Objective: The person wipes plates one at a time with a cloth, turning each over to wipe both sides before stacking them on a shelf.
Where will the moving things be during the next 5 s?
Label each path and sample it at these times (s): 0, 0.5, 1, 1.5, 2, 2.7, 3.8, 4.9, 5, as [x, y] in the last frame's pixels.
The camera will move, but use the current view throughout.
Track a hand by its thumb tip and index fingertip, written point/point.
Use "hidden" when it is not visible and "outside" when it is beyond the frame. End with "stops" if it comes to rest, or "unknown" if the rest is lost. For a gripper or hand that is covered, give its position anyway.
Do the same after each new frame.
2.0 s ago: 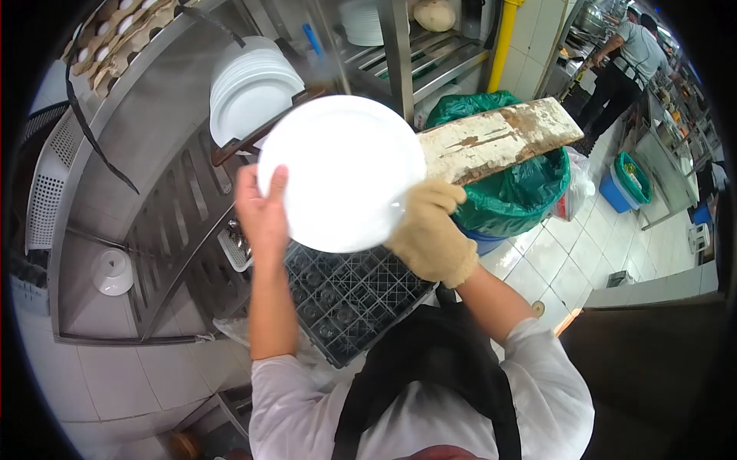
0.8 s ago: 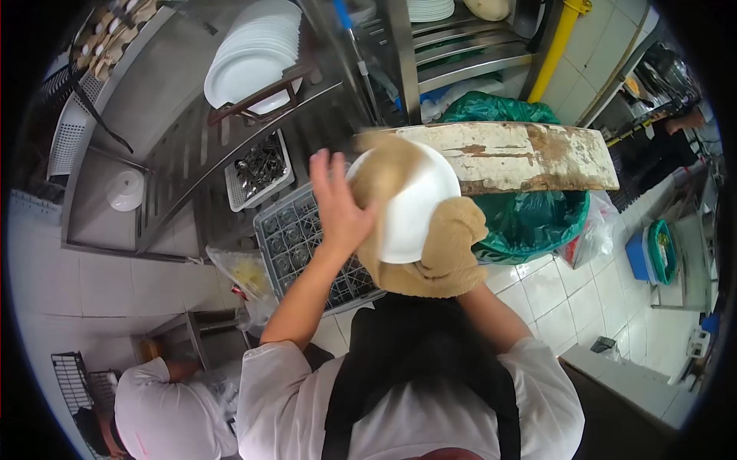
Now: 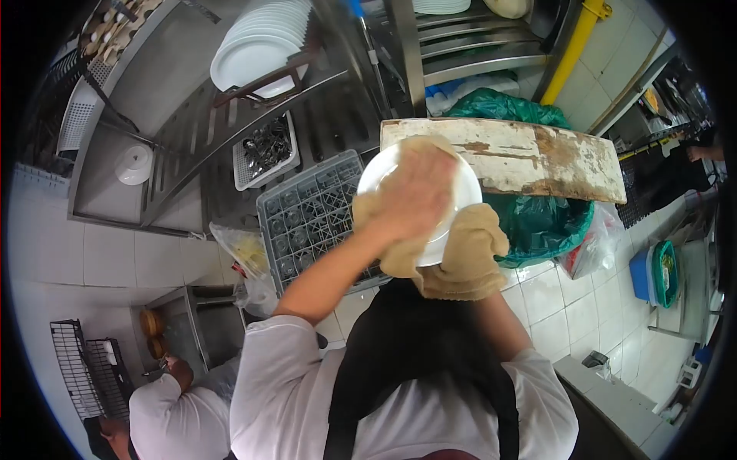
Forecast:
tan cloth: [443, 247] [439, 245] [410, 227] [471, 245] [521, 227] [483, 289] [522, 339] [560, 268] [564, 265]
white plate: [419, 202] [426, 195] [426, 202] [440, 172] [464, 149] [430, 192] [480, 294] [529, 190] [527, 182]
left hand: [441, 207]/[451, 170] [431, 239]/[436, 196] [410, 160]/[409, 152] [389, 153]/[392, 148] [416, 156]/[417, 150] [377, 214]/[372, 201] [443, 307]/[452, 288] [495, 193]/[488, 186] [488, 171]/[465, 157]
right hand: [460, 239]/[474, 226] [450, 236]/[458, 226] [473, 214]/[480, 214] [479, 213]/[490, 186] [499, 199]/[516, 183] [494, 272]/[506, 259] [516, 286]/[535, 258] [555, 221]/[562, 202] [551, 224]/[559, 206]

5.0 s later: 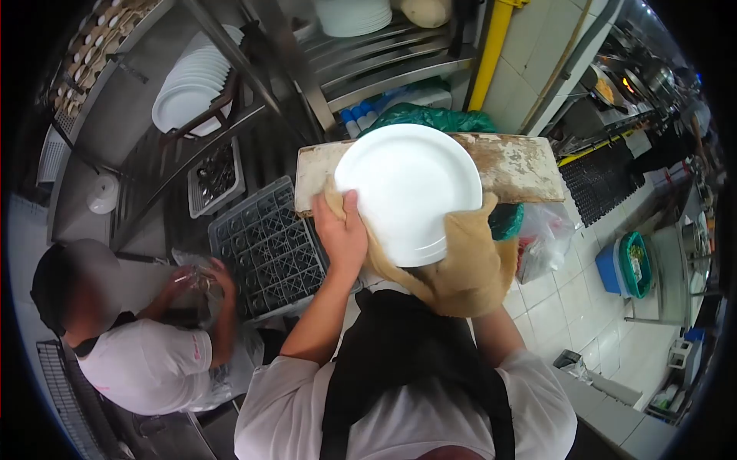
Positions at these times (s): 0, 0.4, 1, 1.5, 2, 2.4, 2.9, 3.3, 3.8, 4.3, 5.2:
tan cloth: [461, 276] [421, 277] [407, 239] [436, 255] [453, 258] [443, 262] [452, 254] [387, 270] [368, 225] [371, 245] [434, 240]
white plate: [408, 195] [411, 196] [413, 218] [421, 190] [451, 167] [390, 170] [399, 167] stops
white plate: [187, 110] [187, 110] [187, 110] [187, 110] [187, 110] [187, 110] [187, 110] [193, 105] [185, 145] [278, 180] [392, 190]
left hand: [360, 191]/[341, 180] [400, 210]/[412, 176] [419, 217]/[431, 177] [382, 208]/[387, 202] [412, 160]/[415, 163] [349, 165]/[345, 165] [296, 219]/[293, 211] [176, 95]/[171, 90] [140, 159]/[139, 161] [318, 265]/[324, 248] [398, 211]/[434, 178]
right hand: [446, 234]/[456, 215] [432, 222]/[445, 212] [441, 230]/[452, 225] [434, 231]/[441, 236] [450, 244]/[454, 251] [438, 271]/[457, 238] [436, 225]/[454, 190] [379, 258]/[395, 223] [350, 220]/[354, 211] [335, 250]/[335, 205] [430, 240]/[442, 234]

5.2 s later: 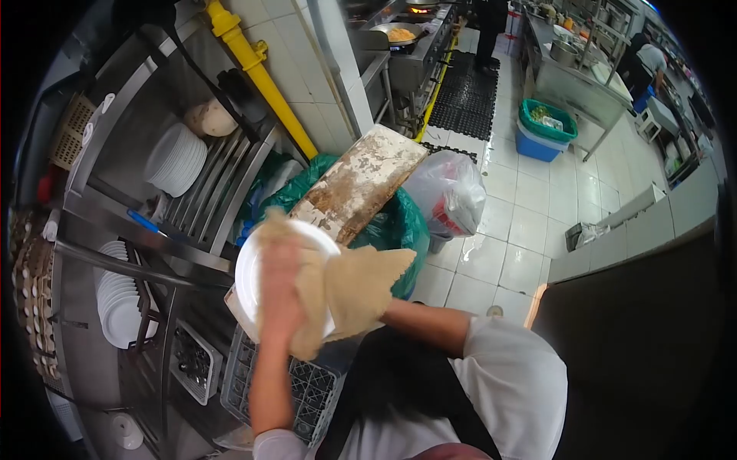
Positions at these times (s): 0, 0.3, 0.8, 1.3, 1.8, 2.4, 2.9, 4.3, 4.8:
tan cloth: [340, 287] [367, 276] [351, 283] [356, 289] [378, 269] [378, 265] [305, 312] [318, 323] [330, 324]
white plate: [288, 279] [305, 261] [331, 290] [340, 230] [313, 245] [296, 224] [345, 257] [349, 317] [288, 291]
left hand: [297, 292]/[295, 249] [311, 276]/[302, 236] [321, 260]/[319, 239] [301, 272]/[304, 259] [283, 280]/[281, 271] [282, 309]/[287, 295] [321, 300]/[303, 275] [294, 298]/[296, 280] [265, 318]/[268, 311]
right hand: [338, 289]/[344, 276] [363, 275]/[365, 269] [352, 263]/[350, 257] [378, 271]/[378, 254] [381, 276]/[372, 250] [363, 261]/[366, 255] [310, 286]/[306, 271] [325, 295]/[318, 284] [333, 323]/[335, 315]

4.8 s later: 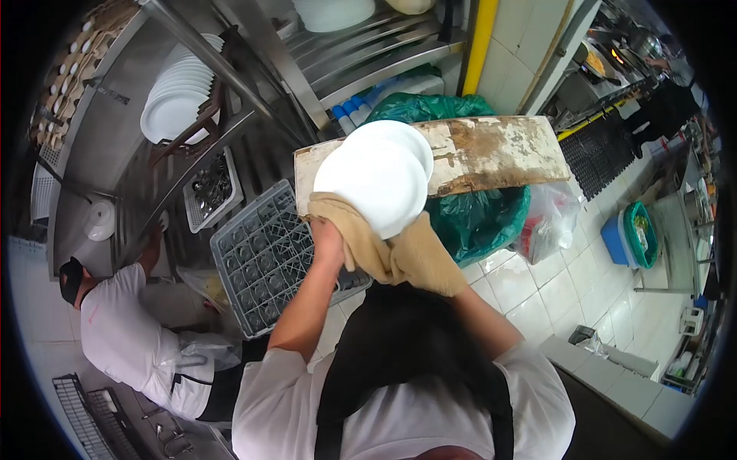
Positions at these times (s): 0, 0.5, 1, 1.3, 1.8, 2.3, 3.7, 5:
tan cloth: [397, 253] [457, 227] [412, 256] [368, 248] [332, 231] [399, 241] [358, 242] [448, 212]
white plate: [370, 190] [384, 156] stops
white plate: [174, 118] [174, 118] [174, 118] [174, 121] [190, 180] [311, 194] [365, 247] [371, 191]
left hand: [336, 201]/[342, 196] [339, 191]/[333, 184] [162, 124]/[151, 117] [159, 105]/[155, 97] [154, 195]/[149, 199] [340, 302]/[348, 280] [361, 208]/[371, 186] [321, 213]/[316, 180]
right hand: [404, 255]/[411, 250] [465, 232]/[482, 212] [412, 236]/[424, 226] [359, 245]/[368, 235] [324, 232]/[329, 226] [340, 240]/[343, 221] [417, 221]/[415, 216] [401, 202]/[427, 176]

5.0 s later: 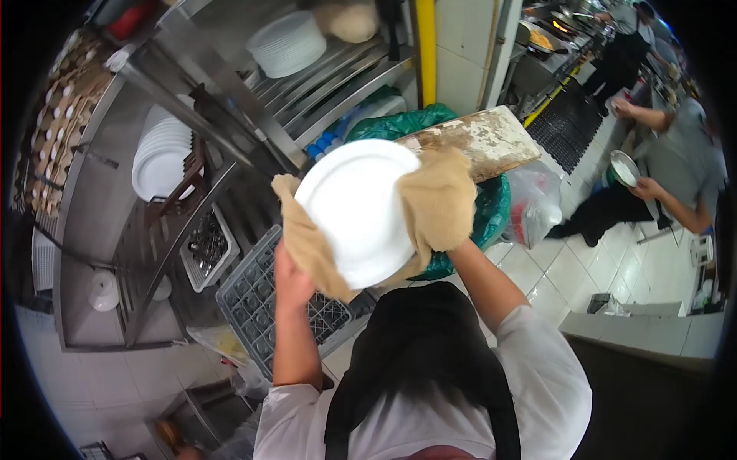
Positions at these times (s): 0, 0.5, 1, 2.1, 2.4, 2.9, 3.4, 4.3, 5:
tan cloth: [432, 213] [350, 207] [381, 232] [403, 236] [409, 227] [397, 250] [308, 245] [417, 255] [386, 213]
white plate: [358, 213] [374, 265] [361, 209] [366, 182] stops
white plate: [162, 175] [162, 175] [162, 175] [162, 175] [162, 175] [168, 170] [187, 229] [364, 205] [366, 192]
left hand: [317, 239]/[307, 210] [387, 218]/[382, 193] [362, 197]/[343, 172] [315, 207]/[319, 208] [292, 249]/[290, 242] [146, 163]/[140, 160] [143, 247]/[141, 244] [236, 257]/[210, 237] [400, 246]/[402, 210]
right hand: [388, 215]/[405, 187] [361, 239]/[372, 210] [388, 251]/[400, 214] [443, 229]/[448, 206] [465, 173]/[482, 157] [411, 239]/[423, 222] [294, 288]/[284, 277] [398, 249]/[403, 211] [399, 233]/[399, 203]

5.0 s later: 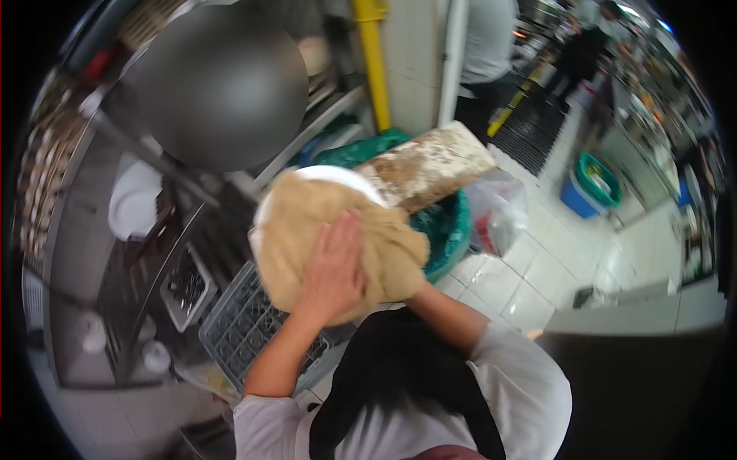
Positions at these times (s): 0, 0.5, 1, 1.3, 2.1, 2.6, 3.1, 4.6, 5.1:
tan cloth: [340, 244] [319, 274] [376, 235] [362, 266] [366, 256] [278, 274] [318, 267] [358, 285] [366, 292]
white plate: [322, 224] [325, 254] [321, 240] [312, 221] [309, 241] [331, 276] [316, 239] [319, 219] [319, 219]
left hand: [356, 274]/[354, 240] [299, 231]/[307, 212] [269, 259]/[273, 247] [278, 271]/[276, 256] [272, 289]/[266, 265] [324, 270]/[318, 248] [293, 241]/[284, 227] [288, 251]/[288, 248] [128, 213]/[115, 208]
right hand: [353, 262]/[352, 233] [364, 226]/[370, 212] [364, 235]/[362, 209] [347, 249]/[350, 221] [337, 236]/[337, 218] [316, 252]/[315, 232] [346, 267]/[345, 243] [363, 300]/[359, 271] [367, 263]/[377, 237]

